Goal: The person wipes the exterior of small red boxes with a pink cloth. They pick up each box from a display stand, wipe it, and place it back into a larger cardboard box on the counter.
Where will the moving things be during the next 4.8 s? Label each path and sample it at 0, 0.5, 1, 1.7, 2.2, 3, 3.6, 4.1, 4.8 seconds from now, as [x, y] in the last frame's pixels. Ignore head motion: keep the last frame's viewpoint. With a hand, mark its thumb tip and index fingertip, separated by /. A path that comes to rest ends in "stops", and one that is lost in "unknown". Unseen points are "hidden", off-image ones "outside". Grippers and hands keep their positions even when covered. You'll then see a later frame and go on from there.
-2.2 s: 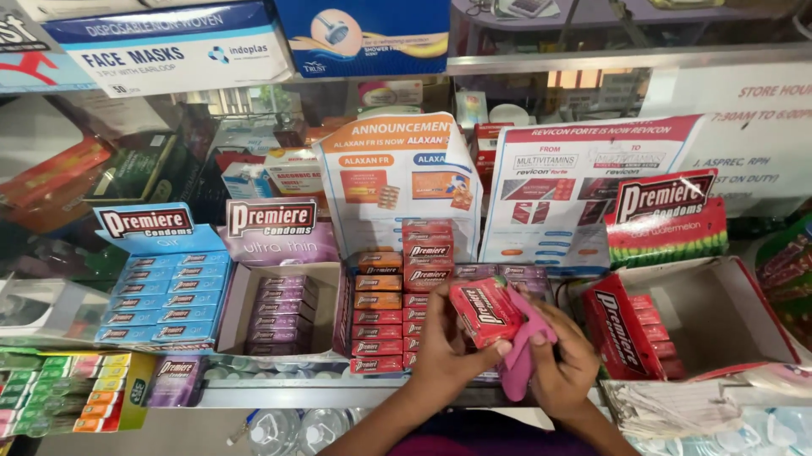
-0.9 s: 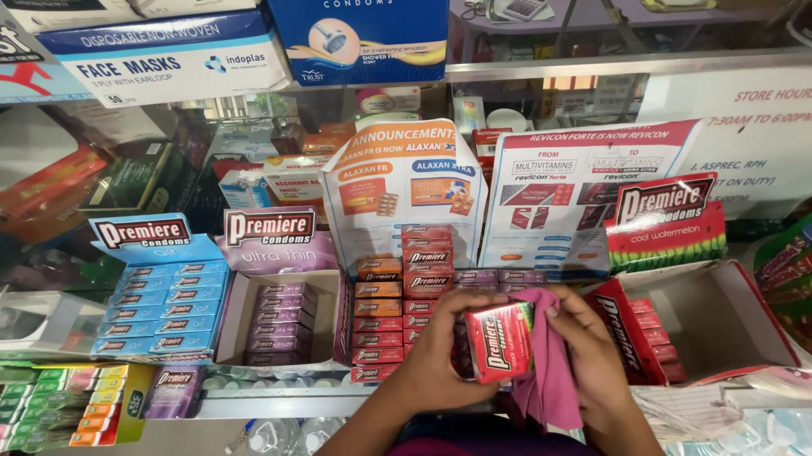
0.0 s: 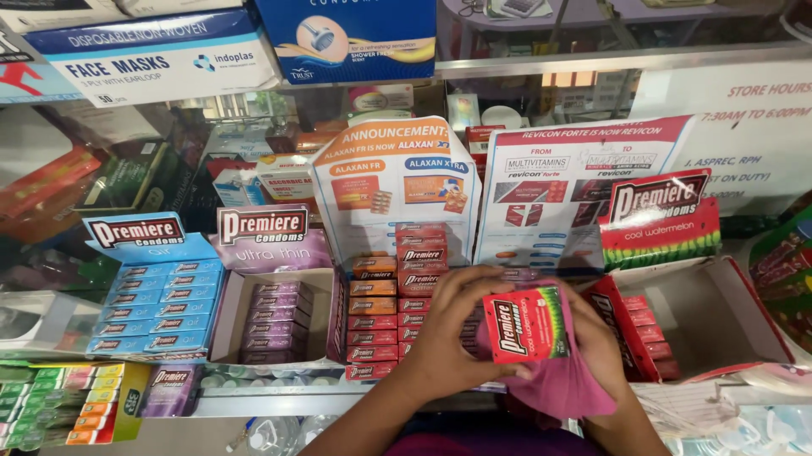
small red Premiere condom box: [525, 326] [528, 332] [519, 307] [521, 311] [622, 299] [681, 275] [652, 289] hidden hidden
pink cloth: [565, 375] [566, 364] [570, 340] [547, 373] stops
left hand: [527, 378]/[508, 285] [524, 380]/[518, 287] [524, 355]/[510, 256] [504, 350]/[523, 254] [598, 338]/[620, 249] [656, 293]/[657, 277] [624, 300]/[626, 294] [620, 301]/[618, 301] [630, 314]/[608, 311]
right hand: [552, 300]/[527, 283] [576, 298]/[559, 280] [592, 302]/[597, 281] [563, 332]/[569, 294] [648, 324]/[655, 266] [688, 288]/[706, 259] [653, 301]/[660, 277] [649, 303]/[650, 283] [647, 309]/[642, 300]

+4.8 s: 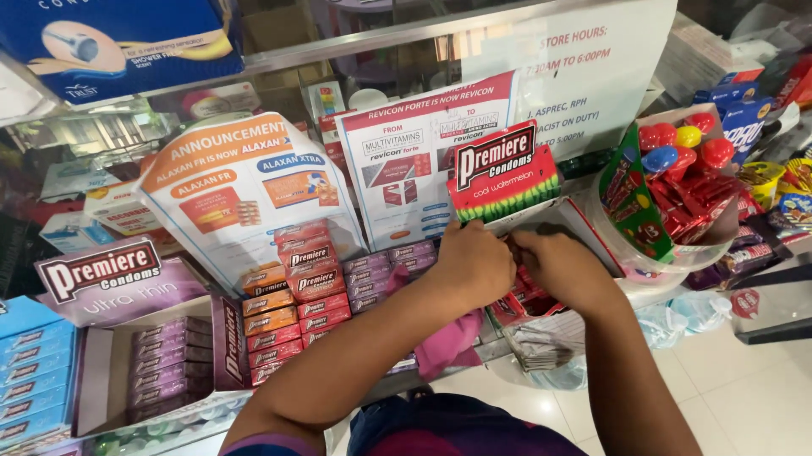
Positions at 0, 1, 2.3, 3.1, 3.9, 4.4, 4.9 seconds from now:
small red Premiere condom box: hidden hidden hidden [321, 384] [338, 347] [375, 340] [387, 347]
pink cloth: [448, 342] [448, 342] [435, 336] [438, 350] [420, 347] [425, 363] [432, 355]
left hand: [509, 267]/[493, 268] [452, 279]/[459, 261] [369, 392]/[366, 382] [317, 398]/[308, 382] [333, 364]/[307, 332] [395, 388]/[359, 301] [413, 394]/[374, 303]
right hand: [522, 259]/[518, 251] [507, 257]/[497, 239] [441, 298]/[441, 284] [426, 321]/[427, 308] [414, 322]/[411, 305] [410, 348]/[399, 330] [412, 345]/[399, 329]

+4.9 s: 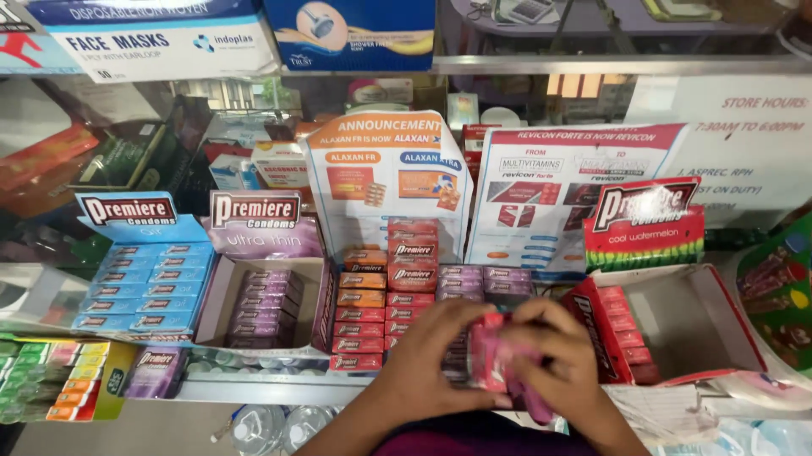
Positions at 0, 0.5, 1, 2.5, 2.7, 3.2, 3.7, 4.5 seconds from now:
small red Premiere condom box: [487, 351] [483, 341] [480, 329] [455, 324] [474, 333] [456, 302] [478, 308] [489, 314]
pink cloth: [525, 374] [512, 341] [504, 355] [501, 356] [512, 338] [501, 357] [511, 338] [514, 361]
left hand: [502, 404]/[485, 306] [493, 396]/[477, 300] [495, 388]/[486, 292] [487, 370]/[447, 286] [492, 379]/[456, 292] [478, 325]/[454, 284] [492, 342]/[482, 267] [494, 371]/[489, 272]
right hand: [506, 358]/[499, 338] [493, 321]/[491, 300] [495, 349]/[494, 329] [507, 324]/[508, 314] [512, 309]/[515, 301] [507, 335]/[512, 321] [510, 315]/[515, 300] [506, 339]/[512, 324]

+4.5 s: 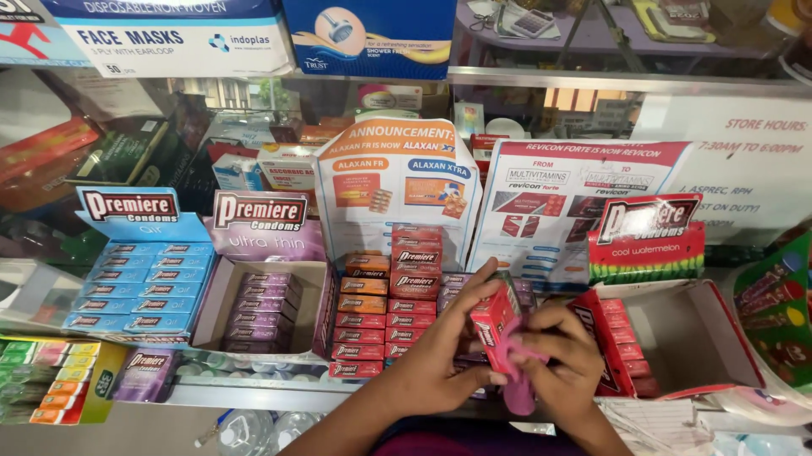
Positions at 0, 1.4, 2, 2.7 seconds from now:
small red Premiere condom box: [499, 324] [508, 322] [524, 307] [618, 333]
pink cloth: [520, 371] [536, 367] [538, 385] [538, 385]
left hand: [502, 382]/[501, 282] [514, 383]/[503, 282] [540, 361]/[509, 273] [591, 340]/[588, 300]
right hand: [513, 348]/[519, 334] [537, 347]/[541, 335] [540, 340]/[560, 308] [632, 356]/[661, 333]

